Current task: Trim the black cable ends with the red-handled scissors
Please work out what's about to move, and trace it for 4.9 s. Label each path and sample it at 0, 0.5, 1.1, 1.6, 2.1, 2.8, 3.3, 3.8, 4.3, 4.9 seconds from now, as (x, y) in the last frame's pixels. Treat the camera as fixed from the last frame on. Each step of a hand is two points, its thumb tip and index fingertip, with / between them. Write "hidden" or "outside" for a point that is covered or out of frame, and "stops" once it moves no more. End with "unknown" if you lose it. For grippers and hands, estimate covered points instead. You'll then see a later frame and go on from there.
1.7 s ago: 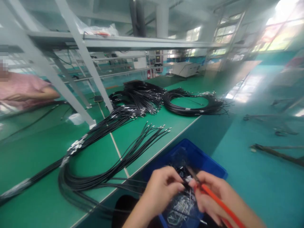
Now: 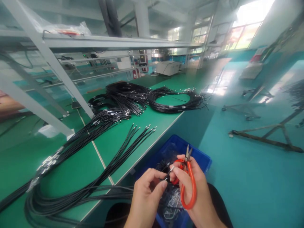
red-handled scissors: (187, 175) (177, 181) (177, 177) (176, 174) (177, 174) (179, 176) (175, 182) (171, 186) (173, 196) (174, 196)
black cable: (167, 177) (164, 172) (162, 173) (160, 169) (162, 175) (162, 173) (161, 174) (156, 168) stops
left hand: (167, 181)/(168, 181) (167, 174)/(165, 178) (163, 172)/(161, 180) (157, 175)/(161, 172) (164, 178)/(162, 183) (165, 177)/(160, 183) (163, 177)/(159, 181) (154, 169)/(154, 173) (157, 171)/(156, 172) (159, 171)/(159, 172)
right hand: (174, 166)/(179, 158) (164, 171)/(168, 165) (167, 169)/(168, 163) (167, 165)/(167, 161) (162, 163)/(169, 155) (165, 164)/(173, 156) (165, 172)/(169, 160) (166, 178)/(166, 168) (154, 192)/(157, 187) (158, 189)/(160, 189)

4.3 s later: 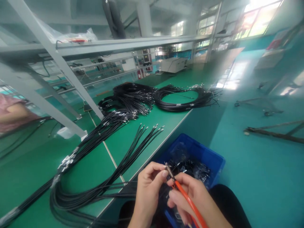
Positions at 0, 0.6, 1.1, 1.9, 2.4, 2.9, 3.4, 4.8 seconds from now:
red-handled scissors: (186, 198) (188, 197) (189, 198) (197, 180) (193, 181) (202, 197) (199, 196) (192, 178)
black cable: (166, 169) (168, 169) (168, 170) (179, 174) (177, 174) (170, 170) (170, 173) (173, 174)
left hand: (168, 171)/(167, 172) (170, 171)/(170, 172) (169, 172)/(169, 172) (177, 177)/(180, 180) (176, 175)/(178, 181) (170, 172)/(170, 174) (171, 174)/(171, 176) (175, 176)/(176, 184)
right hand: (166, 193)/(169, 188) (170, 190)/(172, 189) (170, 194)/(173, 191) (180, 168)/(186, 160) (177, 170)/(184, 161) (195, 204)/(183, 190) (187, 196)/(179, 189) (175, 168)/(179, 160)

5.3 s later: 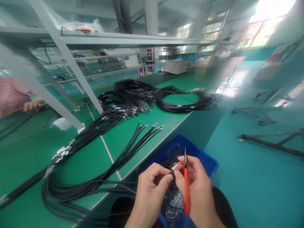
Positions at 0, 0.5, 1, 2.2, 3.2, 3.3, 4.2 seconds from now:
red-handled scissors: (186, 181) (194, 196) (190, 192) (191, 192) (196, 179) (196, 178) (186, 179)
black cable: (171, 173) (161, 166) (163, 170) (172, 177) hidden hidden hidden
black cable: hidden hidden hidden hidden (172, 160) (175, 166) (172, 169)
left hand: (171, 174)/(172, 180) (161, 167)/(164, 173) (162, 170)/(165, 175) (171, 179)/(175, 180) (166, 163)/(171, 162) (171, 169)/(176, 170) (175, 175)/(175, 173)
right hand: (174, 168)/(179, 160) (185, 202)/(173, 190) (178, 193)/(168, 188) (172, 196)/(174, 183) (179, 167)/(184, 160) (181, 167)/(186, 159) (175, 167)/(177, 162)

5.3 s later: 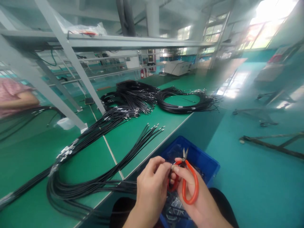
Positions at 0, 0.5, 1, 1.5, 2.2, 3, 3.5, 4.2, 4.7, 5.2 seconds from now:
red-handled scissors: (186, 175) (187, 173) (184, 179) (186, 193) (183, 194) (186, 192) (194, 189) (193, 183) (194, 194) (194, 193)
black cable: (171, 167) (170, 170) (170, 171) (164, 167) (167, 167) (168, 167) (172, 168) (172, 169) (168, 170) (168, 170)
left hand: (165, 170)/(172, 168) (172, 174)/(172, 178) (172, 174)/(171, 176) (165, 168)/(166, 169) (167, 169)/(169, 170) (167, 169)/(170, 171) (169, 170)/(172, 172) (170, 172)/(170, 175) (170, 171)/(168, 173) (169, 170)/(167, 173)
right hand: (175, 164)/(178, 160) (174, 162)/(177, 157) (174, 169)/(179, 158) (173, 182)/(177, 168) (166, 186)/(168, 183) (171, 185)/(172, 185) (178, 183)/(183, 172) (177, 173)/(181, 162) (183, 197)/(174, 191) (180, 191)/(176, 190)

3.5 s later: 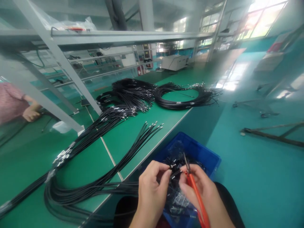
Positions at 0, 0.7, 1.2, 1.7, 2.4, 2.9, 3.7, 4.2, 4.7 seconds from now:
red-handled scissors: (195, 189) (193, 183) (195, 195) (194, 194) (186, 178) (188, 180) (180, 190) (189, 196) (188, 193)
black cable: (171, 168) (171, 169) (166, 170) (167, 170) (170, 176) (168, 174) (162, 167) (159, 170) (160, 171)
left hand: (168, 170)/(171, 172) (169, 172)/(169, 175) (169, 172)/(167, 173) (167, 171)/(166, 173) (171, 175)/(170, 181) (170, 173)/(169, 179) (162, 169)/(162, 176) stops
right hand: (178, 184)/(182, 171) (176, 173)/(181, 161) (183, 198)/(173, 192) (179, 193)/(176, 191) (167, 169)/(175, 159) (170, 170)/(176, 161) (173, 178)/(174, 164) (179, 198)/(170, 195) (173, 192)/(169, 190)

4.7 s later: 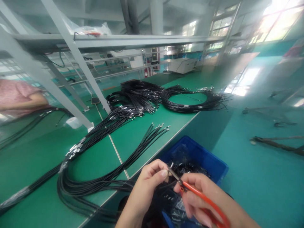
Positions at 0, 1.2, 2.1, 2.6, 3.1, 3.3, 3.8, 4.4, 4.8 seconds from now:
red-handled scissors: (197, 196) (208, 182) (207, 176) (203, 174) (197, 180) (198, 180) (198, 176) (197, 172) (202, 176)
black cable: hidden (131, 145) (185, 175) (185, 175) (182, 173) (181, 174) (179, 169) stops
left hand: (167, 170)/(168, 176) (133, 147)/(132, 147) (187, 179)/(187, 182) (185, 180)/(187, 180) (182, 171)/(184, 175) (179, 171)/(181, 176) (174, 171)/(180, 167) (182, 176)/(182, 182) (181, 175)/(180, 181)
right hand: (181, 194)/(177, 191) (192, 173)/(190, 164) (195, 167)/(199, 157) (191, 164)/(196, 157) (183, 170)/(188, 161) (185, 171)/(189, 162) (187, 166)/(190, 158) (184, 162)/(187, 154) (187, 166)/(194, 156)

